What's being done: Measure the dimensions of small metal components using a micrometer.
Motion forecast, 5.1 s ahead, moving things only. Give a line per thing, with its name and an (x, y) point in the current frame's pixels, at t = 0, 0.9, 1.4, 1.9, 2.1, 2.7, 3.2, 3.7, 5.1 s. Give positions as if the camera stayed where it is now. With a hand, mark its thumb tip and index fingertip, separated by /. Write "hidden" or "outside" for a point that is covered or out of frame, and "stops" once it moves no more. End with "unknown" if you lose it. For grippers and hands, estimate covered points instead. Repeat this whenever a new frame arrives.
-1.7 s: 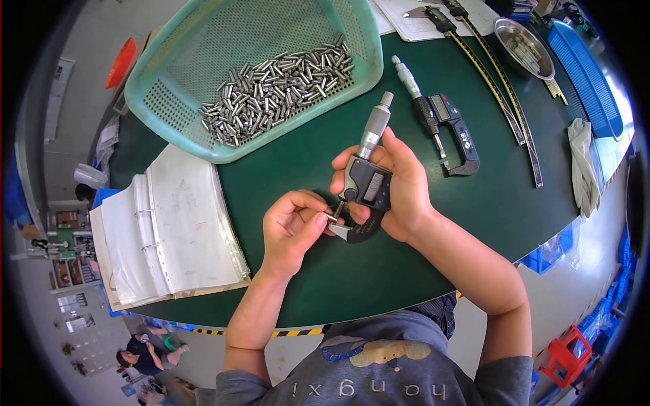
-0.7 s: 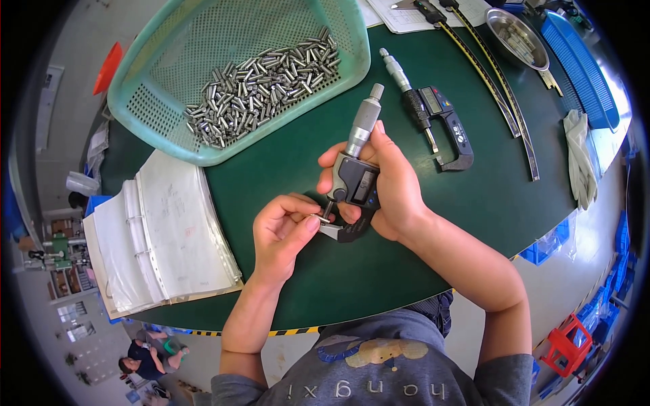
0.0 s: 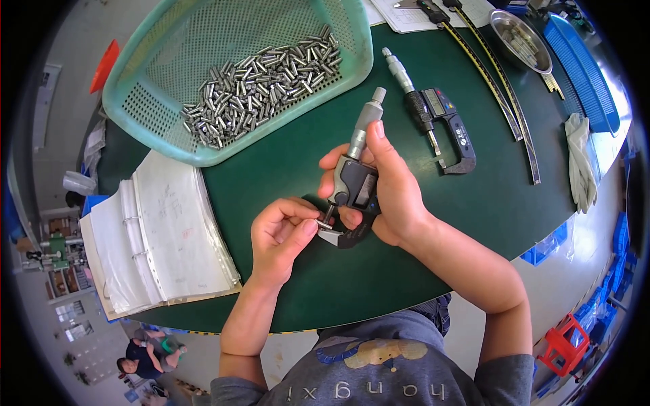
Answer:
left hand: (314, 225)/(314, 215) (318, 226)/(315, 217) (317, 227)/(316, 212) (317, 225)/(317, 212) (315, 226)/(315, 210) (318, 227)/(318, 212) (317, 227)/(317, 210) (256, 116)/(250, 107) (303, 208)/(303, 205)
right hand: (382, 120)/(328, 167) (376, 122)/(328, 171) (380, 123)/(328, 170) (377, 123)/(327, 171) (378, 125)/(327, 170) (375, 122)/(323, 169) (372, 119)/(326, 174) (372, 130)/(321, 169) (377, 125)/(324, 162)

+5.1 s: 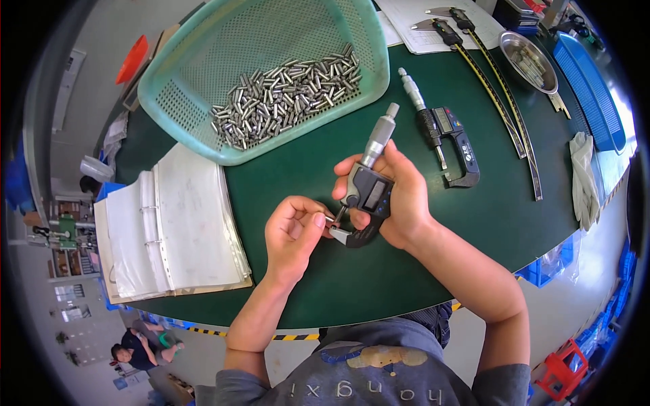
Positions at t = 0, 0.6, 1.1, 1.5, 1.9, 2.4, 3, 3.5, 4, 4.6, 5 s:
grey digital micrometer: (368, 190) (371, 192) (369, 193) (370, 194) (371, 197) (370, 184) (395, 170) (365, 193) (348, 190) (371, 193) (396, 183)
small steel pin: (331, 219) (337, 225) (336, 227) (337, 228) (343, 233) hidden hidden hidden hidden hidden hidden
left hand: (319, 213)/(318, 211) (325, 221)/(326, 217) (327, 224)/(326, 217) (328, 225)/(328, 219) (334, 230)/(333, 224) (348, 217)/(347, 211) (308, 166)/(304, 169) (245, 84)/(236, 78) (253, 131)/(251, 152) (250, 187)/(245, 188) (229, 261)/(195, 248)
right hand: (391, 140)/(341, 171) (396, 135)/(345, 173) (395, 137)/(344, 174) (396, 135)/(345, 177) (397, 140)/(346, 179) (395, 129)/(353, 165) (413, 119)/(373, 146) (388, 138)/(340, 174) (366, 141)/(325, 179) (386, 142)/(346, 172) (406, 139)/(373, 159)

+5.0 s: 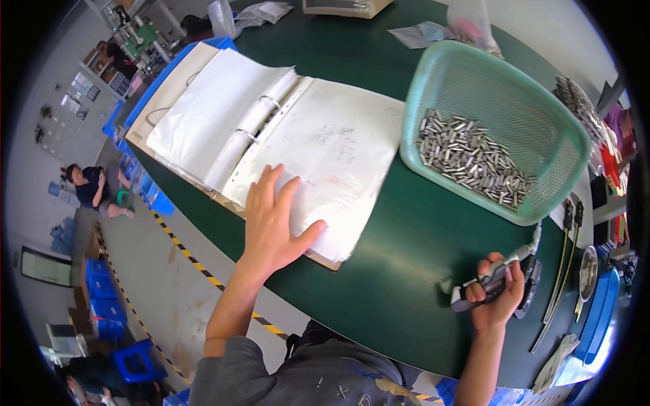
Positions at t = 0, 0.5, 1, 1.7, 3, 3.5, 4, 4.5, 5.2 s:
grey digital micrometer: (493, 280) (493, 281) (495, 280) (493, 285) (486, 281) (511, 300) (455, 268) (449, 285) (445, 285)
white work glove: (557, 360) (557, 360) (557, 360) (557, 360) (557, 360) (557, 360) (557, 360) (557, 360) (575, 359)
left hand: (318, 223)/(298, 183) (285, 211)/(271, 175) (267, 150)/(263, 135) (248, 159)/(253, 146) (425, 233)/(397, 241) (422, 274)/(405, 272) (426, 292)/(449, 236) (421, 297)/(439, 263) (417, 295)/(446, 263)
right hand: (519, 261)/(495, 255) (517, 265)/(496, 259) (520, 266)/(500, 257) (518, 270)/(499, 260) (500, 267)/(476, 257) (517, 283)/(504, 279) (479, 259)/(465, 243) (483, 283)/(483, 274) (592, 342)/(591, 343)

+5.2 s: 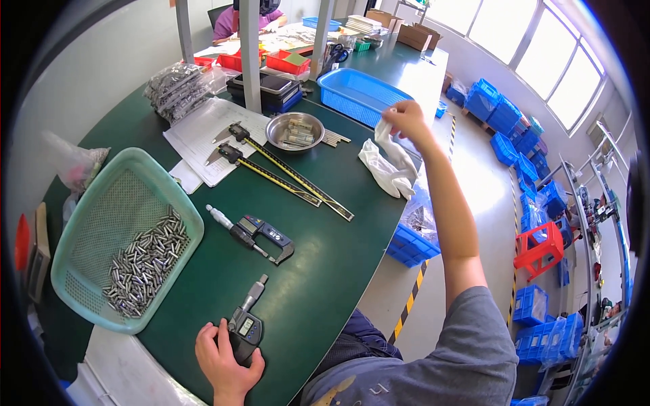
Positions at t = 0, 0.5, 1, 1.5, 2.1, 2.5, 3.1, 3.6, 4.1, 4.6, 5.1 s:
grey digital micrometer: (245, 328) (228, 339) stops
white work glove: (392, 144) (232, 173) (167, 225) (171, 236) (166, 238) (186, 265) (186, 219) (149, 272) (155, 274) (148, 294) (152, 281)
left hand: (253, 352)/(223, 325) (244, 321)/(219, 289) (173, 258)/(177, 241) (186, 250)/(199, 256) (177, 244)/(182, 239) (167, 254)/(168, 261) (174, 252)/(185, 235) (138, 226)/(170, 211) (123, 230)/(164, 203) (117, 253)/(130, 215) (187, 243)/(158, 218)
right hand: (383, 117)/(385, 117) (233, 144)/(249, 140) (171, 223)/(187, 220) (171, 234)/(182, 222) (166, 240)/(177, 237) (181, 239)/(182, 229) (165, 257)/(168, 251) (185, 340)/(183, 336) (180, 341)/(177, 335) (194, 368)/(188, 361) (175, 302)/(162, 287)

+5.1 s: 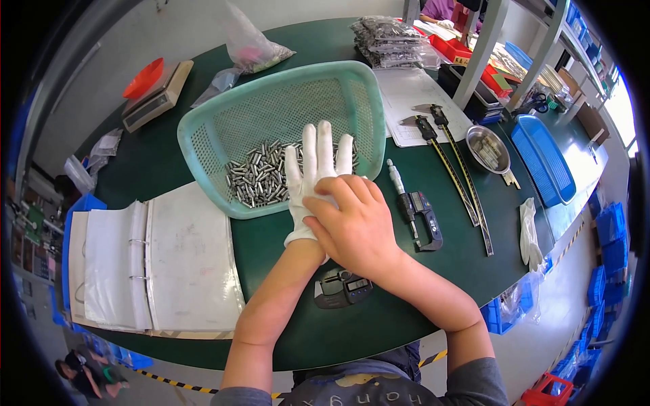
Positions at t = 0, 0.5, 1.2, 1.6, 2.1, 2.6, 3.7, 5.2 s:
grey digital micrometer: (351, 285) (351, 285) (351, 285) (351, 285) (351, 285) (351, 285) (351, 285) (370, 248)
white work glove: (310, 186) (331, 184) (309, 190) (297, 187) (293, 190) (288, 187) (281, 185) (242, 183)
left hand: (358, 176)/(348, 138) (376, 190)/(370, 141) (348, 166)/(341, 124) (342, 152)/(302, 117) (350, 156)/(275, 120) (266, 130)/(308, 123) (291, 132)/(311, 142) (268, 159)/(260, 150)
right hand: (318, 218)/(319, 198) (308, 225)/(324, 223) (331, 202)/(341, 200) (336, 200)/(349, 195) (324, 224)/(336, 222) (308, 239)/(320, 208) (376, 295)/(387, 283) (392, 221)/(356, 214)

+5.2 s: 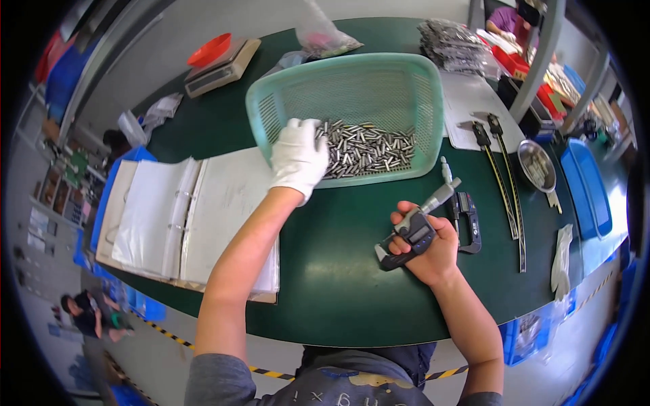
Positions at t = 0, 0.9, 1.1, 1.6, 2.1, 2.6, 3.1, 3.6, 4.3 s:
grey digital micrometer: (413, 230) (430, 228) (431, 230) (428, 232) stops
small steel pin: hidden (366, 215) (372, 251) (375, 265) (376, 268) (374, 270) stops
white work glove: (299, 155) (323, 227) (332, 255) (335, 262) stops
left hand: (328, 137)/(320, 128) (359, 210)/(361, 203) (369, 252)/(368, 246) (370, 262)/(371, 259) (373, 264)/(371, 261) stops
right hand: (436, 215)/(403, 202) (434, 220)/(406, 213) (439, 206)/(407, 224) (443, 202)/(398, 235) (441, 201)/(396, 236) (435, 202)/(391, 239) (432, 208)/(390, 238) (432, 202)/(389, 239) (433, 202)/(391, 238)

